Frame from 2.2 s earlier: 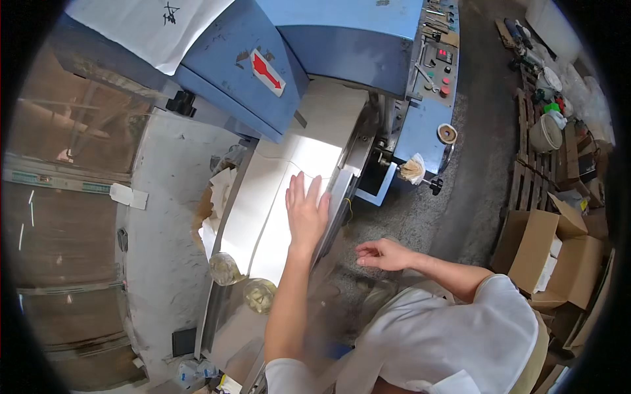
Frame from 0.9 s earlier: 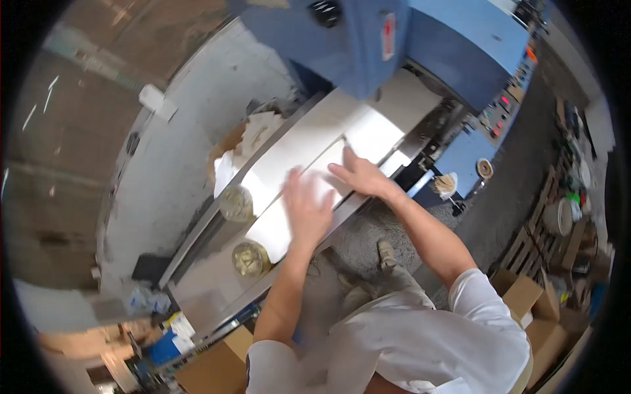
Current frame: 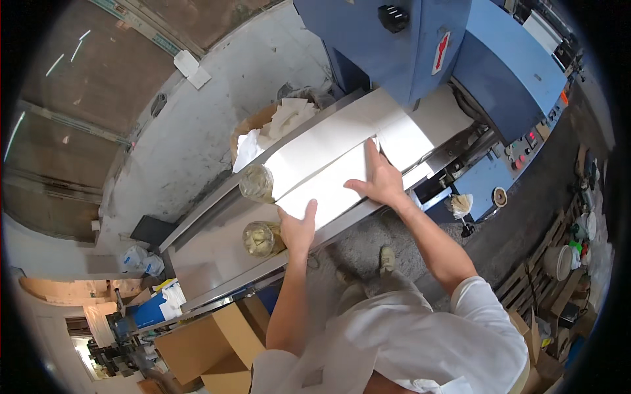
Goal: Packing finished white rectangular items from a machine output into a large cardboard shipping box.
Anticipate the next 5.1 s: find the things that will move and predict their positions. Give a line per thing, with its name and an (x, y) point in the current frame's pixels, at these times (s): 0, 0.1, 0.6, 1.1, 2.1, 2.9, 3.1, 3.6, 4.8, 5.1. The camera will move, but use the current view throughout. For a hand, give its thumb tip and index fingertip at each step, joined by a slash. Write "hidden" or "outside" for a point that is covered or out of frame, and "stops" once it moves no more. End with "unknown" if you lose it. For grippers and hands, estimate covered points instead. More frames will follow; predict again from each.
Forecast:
long stack of white folded paper items: (328, 186) (329, 185) (268, 250) (195, 370) (213, 341) (234, 330) (235, 330) (234, 329) hidden hidden
left hand: (311, 202)/(286, 200) (313, 201)/(283, 199) (269, 272)/(225, 276) (210, 378)/(206, 384) (220, 348)/(229, 357) (241, 334)/(243, 346) (242, 331)/(243, 343) (245, 335)/(245, 343) (232, 320)/(234, 311) (244, 257)/(237, 248)
right hand: (349, 186)/(374, 140) (350, 184)/(375, 137) (310, 239)/(341, 168) (203, 357)/(168, 331) (211, 334)/(195, 321) (237, 318)/(225, 314) (240, 321)/(229, 316) (237, 320)/(226, 315) (247, 320)/(244, 299) (304, 231)/(317, 201)

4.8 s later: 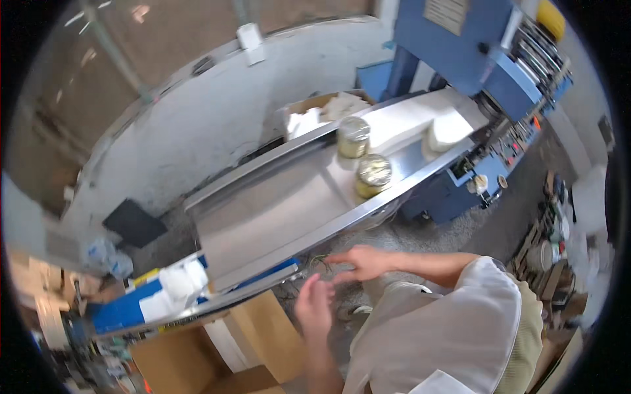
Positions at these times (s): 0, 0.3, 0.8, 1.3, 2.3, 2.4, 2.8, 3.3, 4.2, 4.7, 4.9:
long stack of white folded paper items: (396, 120) (396, 120) (396, 120) (390, 117) (366, 132) (353, 139) (346, 149) (351, 147) (352, 149) (353, 144) (353, 144)
tape-wrapped yellowish jar weight: (373, 174) (373, 174) (416, 152) (436, 140) stops
left hand: (318, 284)/(316, 275) (346, 197)/(327, 194) (417, 159)/(402, 151) (417, 119)/(418, 113) (401, 140)/(398, 127) (389, 145)/(385, 130) (287, 190)/(284, 199) (308, 168)/(300, 170) (293, 162)/(280, 167) (309, 158)/(297, 164) (309, 155)/(292, 162)
right hand: (337, 282)/(326, 260) (409, 170)/(409, 153) (445, 150)/(442, 138) (468, 160)/(464, 153) (413, 124)/(412, 116) (385, 126)/(391, 119) (379, 127)/(386, 124) (384, 131)/(388, 122) (384, 129)/(394, 119) (382, 127)/(394, 119) (380, 126)/(392, 117)

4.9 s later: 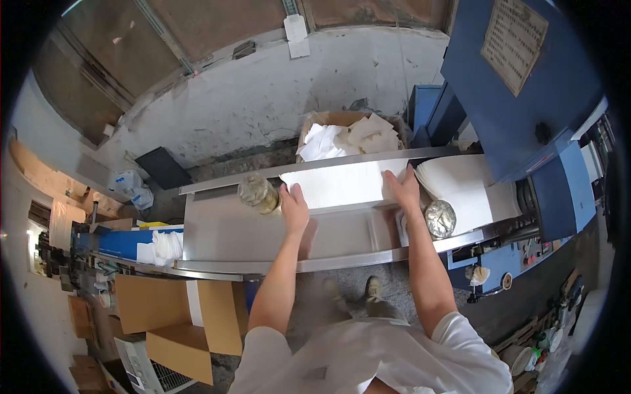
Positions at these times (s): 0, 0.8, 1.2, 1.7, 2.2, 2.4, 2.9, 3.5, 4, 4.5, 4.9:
long stack of white folded paper items: (345, 184) (354, 182) (344, 185) (286, 228) (209, 329) (198, 334) (167, 314) (180, 303) (187, 306) stops
left hand: (291, 184)/(279, 183) (333, 186)/(298, 185) (330, 194)/(305, 187) (268, 261)/(233, 260) (204, 356)/(194, 360) (195, 358)/(190, 365) (159, 329)/(160, 341) (172, 314)/(173, 325) (182, 317)/(186, 327) stops
right hand: (385, 173)/(409, 164) (371, 184)/(402, 167) (367, 190)/(396, 168) (311, 237)/(336, 182) (201, 340)/(184, 303) (187, 342)/(168, 310) (157, 307)/(146, 286) (172, 296)/(166, 283) (177, 301)/(177, 290) (181, 300)/(181, 286) (181, 298)/(173, 288)

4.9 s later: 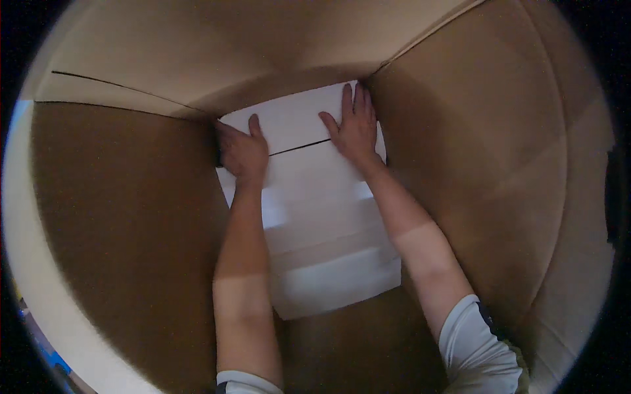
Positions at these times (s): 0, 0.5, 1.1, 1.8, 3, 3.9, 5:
small bundle of white folded paper items: hidden hidden hidden hidden (554, 268) (554, 268) (540, 239)
left hand: (256, 119)/(217, 124) (262, 117)/(220, 118) (268, 124)/(231, 117) (284, 168)/(246, 168) (429, 377)/(421, 348) (541, 295)/(562, 244) (551, 253)/(537, 218)
right hand: (323, 113)/(351, 85) (326, 111)/(355, 84) (324, 123)/(346, 97) (313, 137)/(329, 110) (388, 384)/(392, 348) outside outside

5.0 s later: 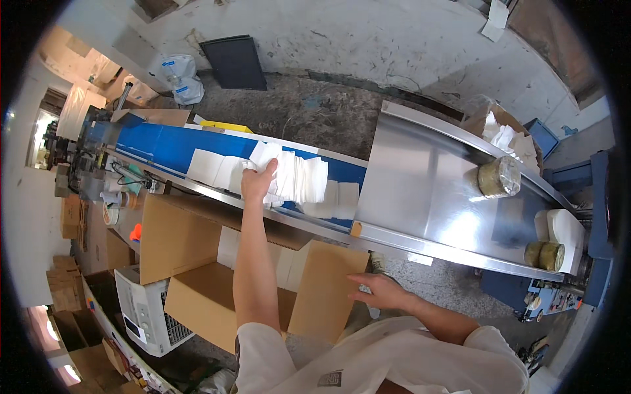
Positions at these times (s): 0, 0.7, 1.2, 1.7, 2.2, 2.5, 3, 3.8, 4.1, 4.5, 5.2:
small bundle of white folded paper items: (268, 169) (270, 168) (267, 168) (250, 161) (405, 208) (429, 193) (437, 206) (430, 210) (436, 211) (446, 215) (455, 217)
left hand: (275, 162)/(256, 172) (273, 163)/(260, 170) (273, 162)/(264, 168) (250, 156)/(242, 156) (391, 215)/(370, 209) (419, 200)/(401, 190) (418, 188)/(408, 190) (417, 169)/(406, 183) (412, 167)/(407, 177) (414, 175)/(412, 170) (419, 188)/(406, 190)
right hand: (351, 297)/(350, 277) (355, 297)/(355, 277) (357, 298)/(355, 278) (366, 294)/(362, 275) (397, 227)/(419, 181) (416, 190)/(431, 167) (423, 199)/(437, 177) (438, 211)/(445, 213) (443, 217)/(443, 219) (447, 226)/(448, 211) (449, 225)/(450, 211)

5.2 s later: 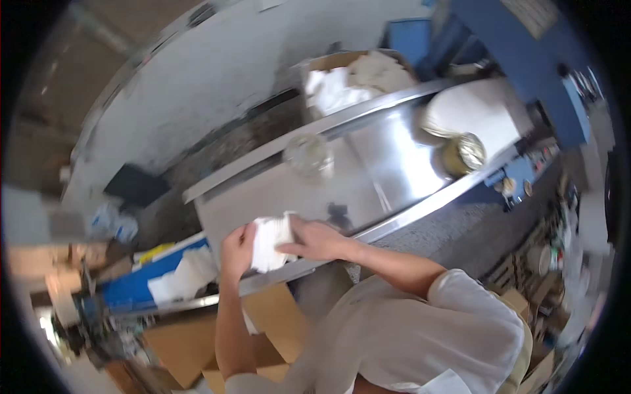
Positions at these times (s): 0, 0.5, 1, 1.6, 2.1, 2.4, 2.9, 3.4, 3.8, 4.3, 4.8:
tape-wrapped pale jar weight: (309, 157) (309, 157) (402, 125) (432, 110) stops
small bundle of white folded paper items: (273, 242) (273, 237) (273, 237) (273, 237) (268, 245) (270, 244) (265, 235) (267, 227) (264, 221) (278, 220) (291, 233)
left hand: (252, 227)/(252, 231) (294, 187)/(261, 153) (406, 147)/(377, 105) (213, 221)/(211, 221) (265, 241)/(255, 238) (272, 238)/(256, 227) (259, 224)/(248, 217) (245, 219)/(259, 218) (258, 221)/(251, 210) (257, 197)/(262, 184) (284, 202)/(275, 194)
right hand: (288, 241)/(297, 219) (414, 120)/(427, 114) (422, 102)/(430, 103) (338, 217)/(339, 197) (293, 243)/(300, 216) (289, 235)/(303, 195) (283, 219)/(285, 196) (268, 237)/(290, 198) (290, 226)/(277, 186) (303, 247)/(295, 199) (309, 260)/(306, 215)

